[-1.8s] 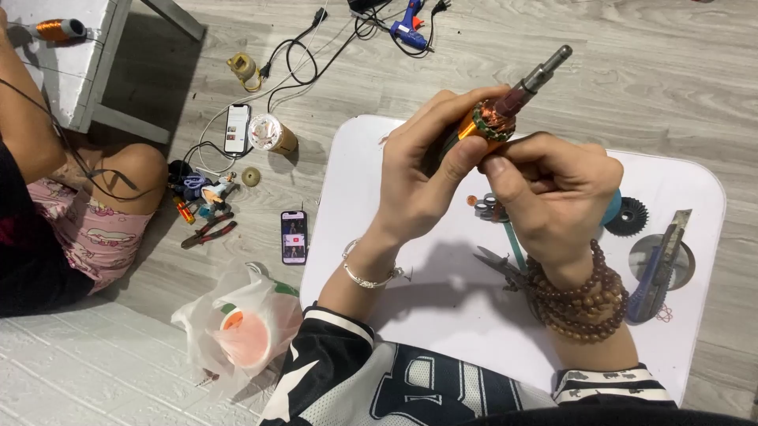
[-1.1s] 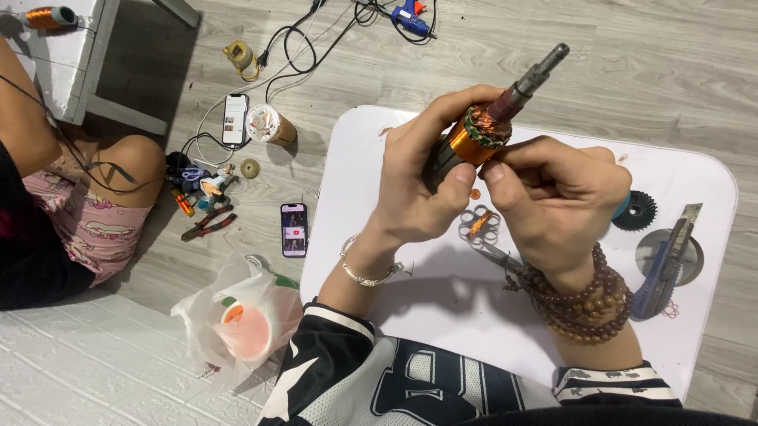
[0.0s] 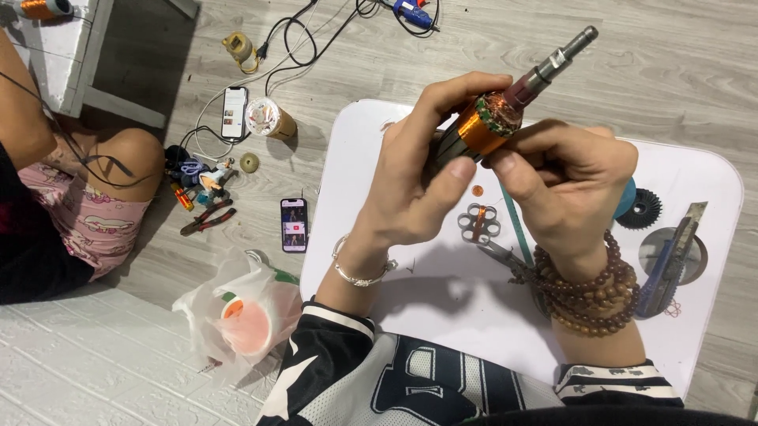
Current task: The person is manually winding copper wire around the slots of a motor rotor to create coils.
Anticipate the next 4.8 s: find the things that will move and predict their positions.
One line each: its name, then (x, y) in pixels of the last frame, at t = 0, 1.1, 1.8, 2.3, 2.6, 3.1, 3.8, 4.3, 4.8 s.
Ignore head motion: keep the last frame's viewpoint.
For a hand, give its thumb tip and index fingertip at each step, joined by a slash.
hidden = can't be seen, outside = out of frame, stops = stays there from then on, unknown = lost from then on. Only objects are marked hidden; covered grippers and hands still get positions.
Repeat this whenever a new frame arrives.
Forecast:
motor rotor with copper windings and steel shaft: (489, 124) (488, 131) (484, 112) (469, 91) (464, 95) (478, 105) (454, 103) (464, 111) (460, 115)
left hand: (472, 159)/(495, 83) (458, 135)/(478, 101) (460, 139)/(478, 100) (445, 124)/(465, 63) (442, 127)/(463, 73) (464, 140)/(468, 75) (455, 140)/(452, 63) (459, 146)/(464, 71) (448, 144)/(468, 76)
right hand: (501, 153)/(503, 157) (478, 152)/(497, 103) (502, 136)/(560, 91) (513, 132)/(508, 130) (518, 133)/(514, 130) (526, 126)/(507, 122) (537, 127)/(518, 127) (541, 122)/(522, 125) (534, 125)/(521, 126)

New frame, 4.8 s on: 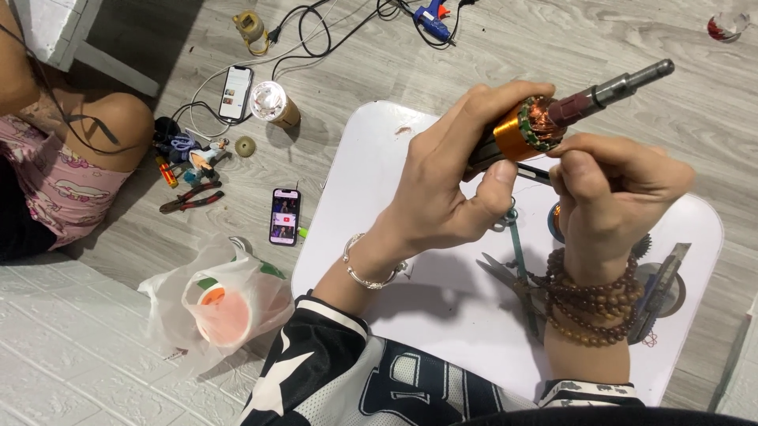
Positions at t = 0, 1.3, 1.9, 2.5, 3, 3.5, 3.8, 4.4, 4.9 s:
motor rotor with copper windings and steel shaft: (525, 131) (556, 145) (551, 148) (542, 147) (539, 145) (539, 146) (544, 145) (561, 140) (549, 141)
left hand: (508, 158)/(540, 95) (537, 172)/(562, 104) (536, 175)/(563, 110) (532, 174)/(550, 116) (535, 174)/(553, 121) (532, 170)/(552, 125) (538, 175)/(550, 116) (537, 158)/(568, 105) (537, 164)/(563, 108)
right hand: (573, 151)/(557, 150) (554, 176)/(550, 168) (551, 181)/(546, 173) (545, 179)/(540, 182) (537, 177)/(535, 179) (536, 178)/(537, 185) (548, 178)/(539, 177) (547, 174)/(552, 180) (543, 173)/(542, 177)

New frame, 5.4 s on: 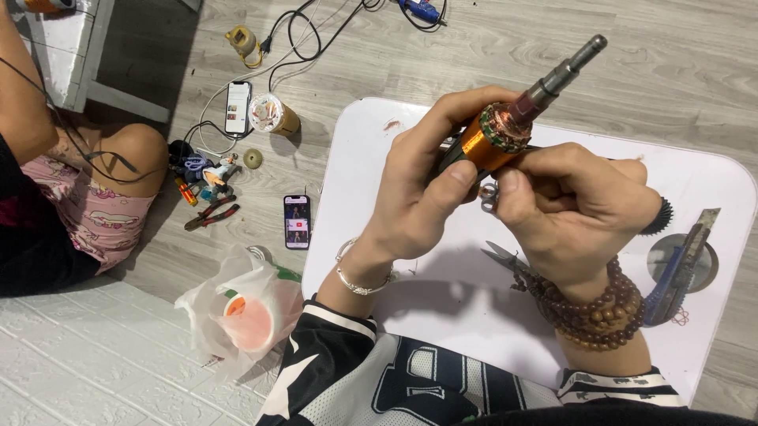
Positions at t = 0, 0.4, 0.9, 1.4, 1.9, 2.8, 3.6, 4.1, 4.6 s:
motor rotor with copper windings and steel shaft: (491, 137) (492, 137) (517, 119) (502, 131) (499, 133) (495, 138) (490, 145) (497, 140) (490, 137)
left hand: (468, 162)/(511, 99) (493, 173)/(509, 100) (497, 149)/(517, 73) (490, 159)/(511, 92) (485, 161)/(509, 91) (489, 167)/(507, 97) (483, 175)/(505, 105) (479, 168)/(516, 93) (465, 156)/(508, 95)
right hand: (509, 166)/(512, 166) (509, 162)/(516, 167) (521, 147)/(524, 158) (507, 163)/(516, 168) (506, 163)/(514, 162) (508, 165)/(515, 163) (509, 168)/(509, 172) (511, 167)/(510, 175) (499, 168)/(507, 173)

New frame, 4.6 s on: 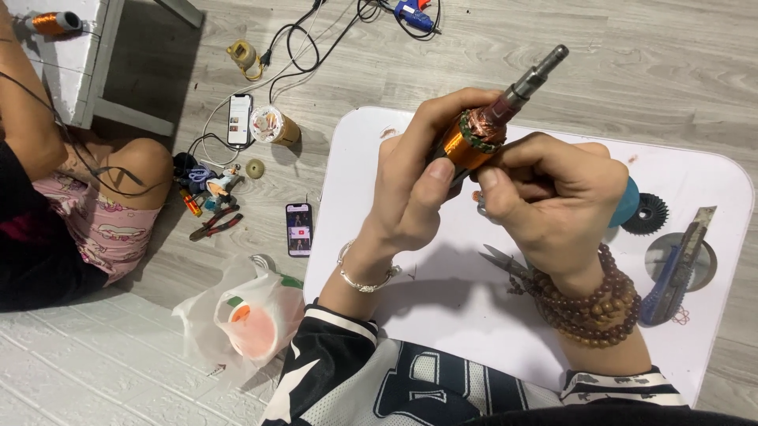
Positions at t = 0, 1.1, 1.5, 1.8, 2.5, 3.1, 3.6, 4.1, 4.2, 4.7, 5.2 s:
motor rotor with copper windings and steel shaft: (470, 141) (464, 126) (468, 120) (468, 131) (465, 137) (469, 142) (464, 147) (466, 148) (466, 147) (479, 126) (472, 132)
left hand: (446, 160)/(488, 100) (459, 150)/(476, 90) (450, 145)/(477, 85) (466, 164)/(482, 86) (457, 166)/(478, 98) (454, 170)/(483, 103) (458, 180)/(482, 112) (456, 180)/(487, 114) (452, 180)/(486, 114) (455, 152)/(485, 78) (465, 166)/(485, 91)
right hand: (484, 170)/(493, 175) (485, 139)/(475, 118) (485, 138)/(487, 113) (489, 151)/(493, 123) (485, 157)/(496, 157) (488, 163)/(495, 158) (485, 167)/(494, 162) (487, 170)/(495, 170) (487, 166)/(495, 163) (489, 151)/(498, 149) (486, 156)/(498, 161)

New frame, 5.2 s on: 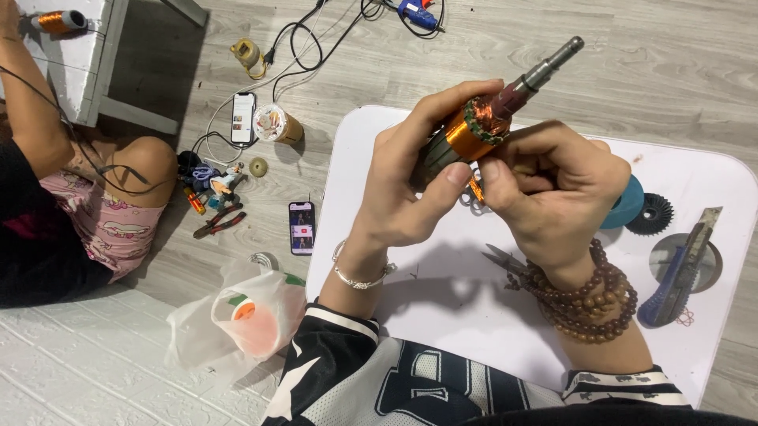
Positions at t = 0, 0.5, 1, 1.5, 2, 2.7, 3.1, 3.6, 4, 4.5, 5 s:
motor rotor with copper windings and steel shaft: (475, 130) (462, 137) (452, 146) (455, 146) (467, 130) (473, 133) (475, 130) (465, 134) (464, 137) (480, 119) (466, 125)
left hand: (467, 164)/(488, 88) (451, 163)/(475, 105) (440, 171)/(469, 112) (458, 176)/(474, 106) (467, 154)/(486, 89) (476, 165)/(489, 86) (473, 161)/(482, 78) (460, 159)/(480, 89) (458, 168)/(476, 96) (457, 143)/(481, 62) (460, 151)/(478, 84)
right hand: (489, 154)/(501, 159) (475, 161)/(491, 167) (475, 165)/(484, 168) (475, 164)/(482, 168) (485, 154)/(489, 147) (492, 152)/(495, 158) (489, 152)/(490, 151) (487, 153)/(487, 156) (485, 155)/(488, 155) (491, 144)/(493, 148) (482, 148)/(487, 154)

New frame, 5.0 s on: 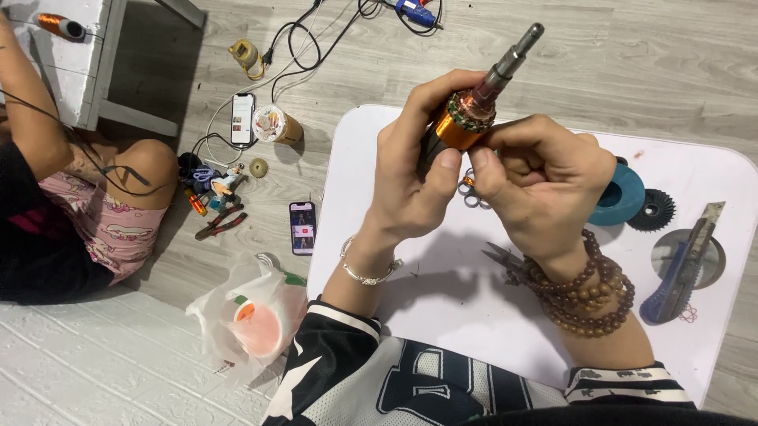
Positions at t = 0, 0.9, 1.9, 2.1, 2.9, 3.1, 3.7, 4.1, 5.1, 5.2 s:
motor rotor with copper windings and steel shaft: (462, 122) (459, 131) (456, 127) (458, 125) (471, 129) (472, 131) (463, 143) (464, 138) (457, 137) (462, 131)
left hand: (456, 149)/(474, 80) (456, 158)/(469, 92) (459, 163)/(474, 85) (464, 153)/(466, 88) (480, 164)/(466, 83) (472, 165)/(474, 90) (453, 173)/(468, 102) (453, 175)/(474, 96) (448, 160)/(475, 105) (454, 153)/(478, 91)
right hand: (479, 146)/(485, 151) (475, 155)/(483, 159) (471, 154)/(481, 154) (482, 145)/(489, 140) (500, 149)/(500, 148) (496, 154)/(504, 150) (492, 164)/(492, 153) (493, 158)/(496, 153) (476, 163)/(481, 154) (480, 162)/(489, 158)

